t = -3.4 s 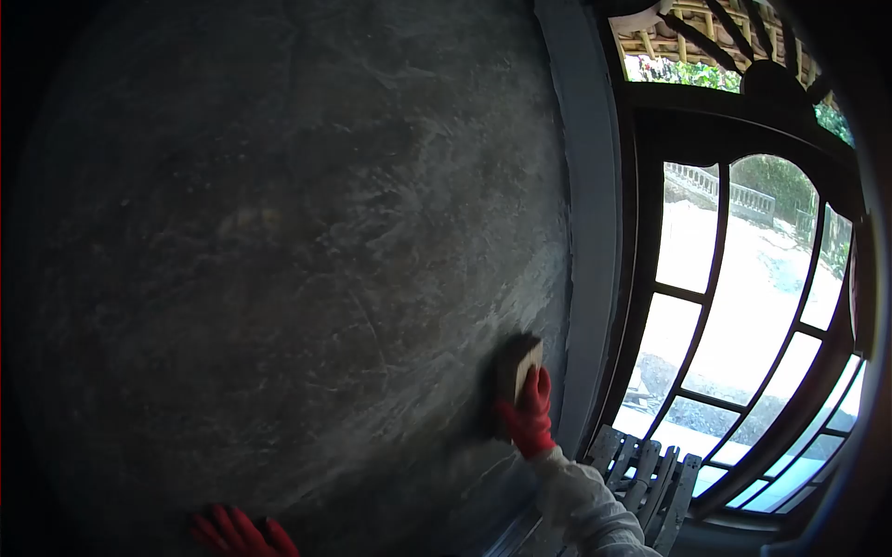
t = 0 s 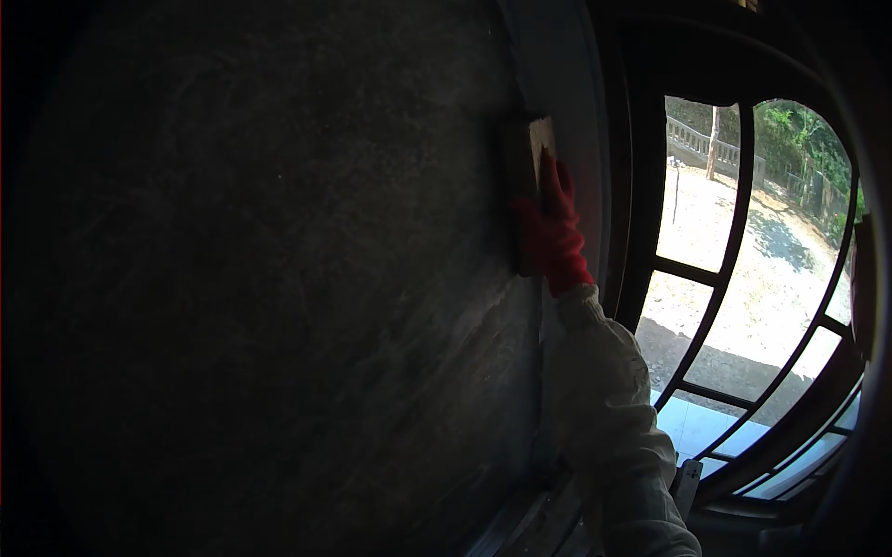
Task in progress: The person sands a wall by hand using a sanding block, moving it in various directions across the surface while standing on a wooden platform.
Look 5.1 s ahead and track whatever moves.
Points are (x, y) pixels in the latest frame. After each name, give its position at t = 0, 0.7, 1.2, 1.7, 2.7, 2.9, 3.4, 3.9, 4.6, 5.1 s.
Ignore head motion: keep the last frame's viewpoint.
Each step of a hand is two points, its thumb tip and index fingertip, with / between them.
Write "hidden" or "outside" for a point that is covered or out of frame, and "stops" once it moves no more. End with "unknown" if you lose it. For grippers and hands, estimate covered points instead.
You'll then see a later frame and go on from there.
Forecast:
wooden sanding block: hidden (532, 193) (511, 239) (511, 379) (492, 319) (497, 417) (477, 358) (450, 239) (415, 308) (337, 316)

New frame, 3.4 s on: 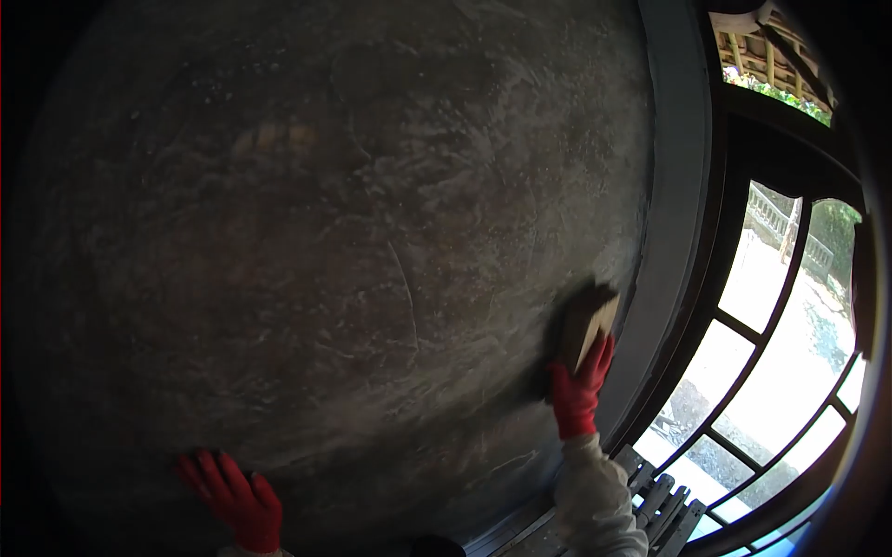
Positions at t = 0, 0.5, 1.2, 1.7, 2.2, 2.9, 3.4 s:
wooden sanding block: (585, 338) (605, 243) (577, 281) (548, 266) (509, 318) (603, 244) (600, 341)
left hand: (249, 473)/(215, 445) (248, 473)/(215, 446) (260, 475)/(226, 452) (261, 483)/(229, 459) (258, 485)/(224, 458) (261, 481)/(217, 450) (272, 478)/(227, 448)
right hand: (550, 362)/(603, 329) (573, 275)/(625, 233) (540, 317)/(595, 274) (513, 316)/(572, 260) (469, 364)/(528, 313) (571, 269)/(625, 226) (571, 361)/(615, 328)

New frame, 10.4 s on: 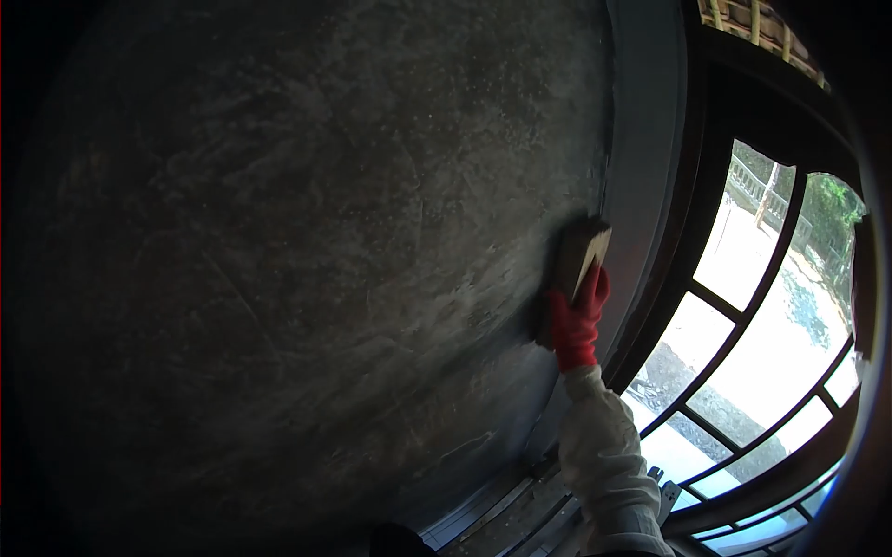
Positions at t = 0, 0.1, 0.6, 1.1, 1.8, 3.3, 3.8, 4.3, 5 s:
wooden sanding block: hidden hidden hidden (594, 183) (595, 216) (546, 356) (533, 347) (530, 260) (497, 372)

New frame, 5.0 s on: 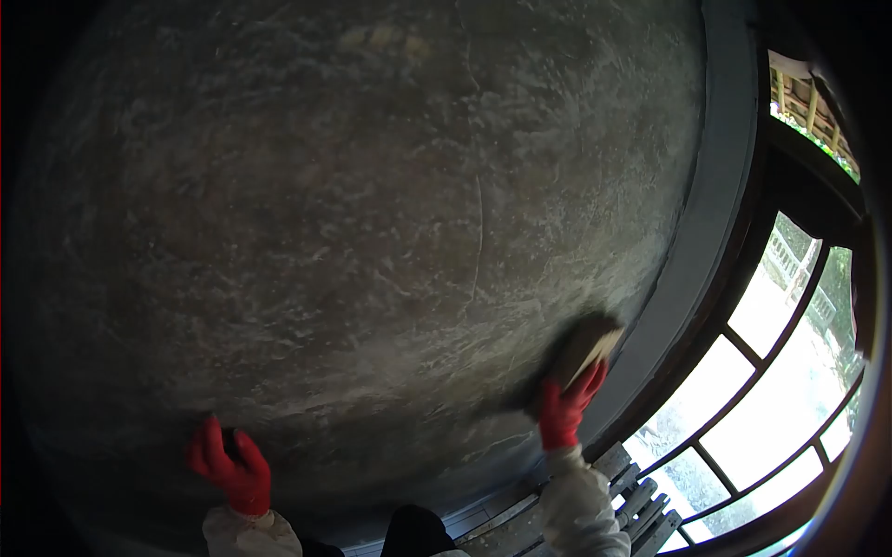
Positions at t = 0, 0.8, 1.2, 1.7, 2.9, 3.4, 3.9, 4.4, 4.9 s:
wooden sanding block: (577, 362) (533, 408) (585, 298) (570, 285) (473, 323) (433, 397) (389, 458) (351, 467) (288, 407)
left hand: (228, 432)/(206, 412) (230, 431)/(204, 411) (229, 429)/(204, 410) (236, 428)/(212, 409) (243, 430)/(225, 412) (247, 431)/(230, 415) (242, 437)/(226, 419) (234, 500)/(208, 483) (282, 524)/(258, 505)
right hand: (547, 379)/(596, 355) (505, 420)/(556, 396) (538, 325)/(607, 290) (523, 309)/(599, 267) (430, 352)/(494, 311) (397, 419)/(441, 399) (367, 467)/(393, 459) (325, 476)/(350, 469) (268, 443)/(283, 432)

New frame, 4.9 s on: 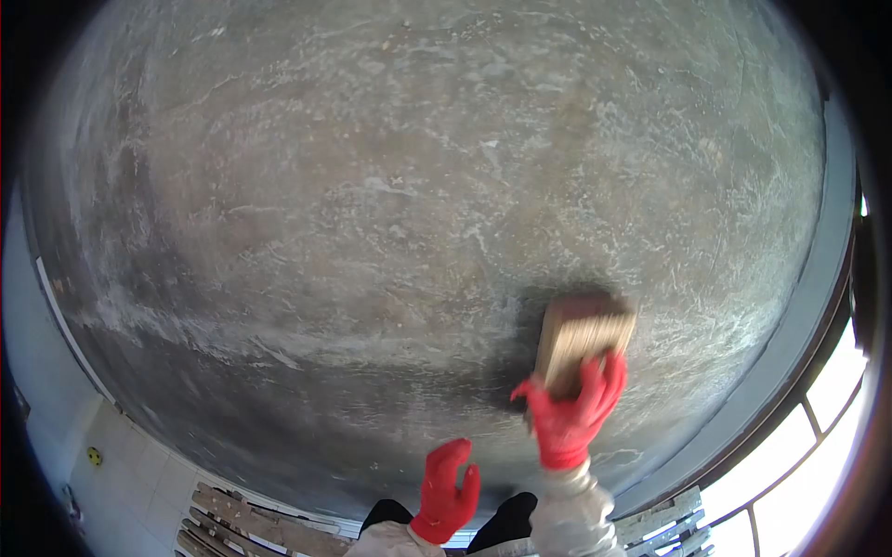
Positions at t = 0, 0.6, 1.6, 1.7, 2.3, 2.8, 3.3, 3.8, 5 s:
wooden sanding block: (581, 348) (543, 326) (494, 317) (478, 291) (423, 306) (398, 265) (406, 355) (387, 408) (374, 393)
left hand: (472, 468)/(465, 445) (535, 412)/(502, 380) (514, 383)/(480, 348) (504, 368)/(469, 334) (464, 369)/(416, 337) (442, 335)/(382, 293) (438, 388)/(383, 365) (416, 423)/(366, 408) (409, 409)/(370, 388)
right hand: (527, 382)/(586, 362) (494, 374)/(552, 330) (599, 428)/(602, 408) (608, 421)/(613, 401) (595, 419)/(599, 399) (605, 405)/(609, 382) (597, 408)/(595, 386) (557, 413)/(558, 395) (574, 333)/(574, 312)

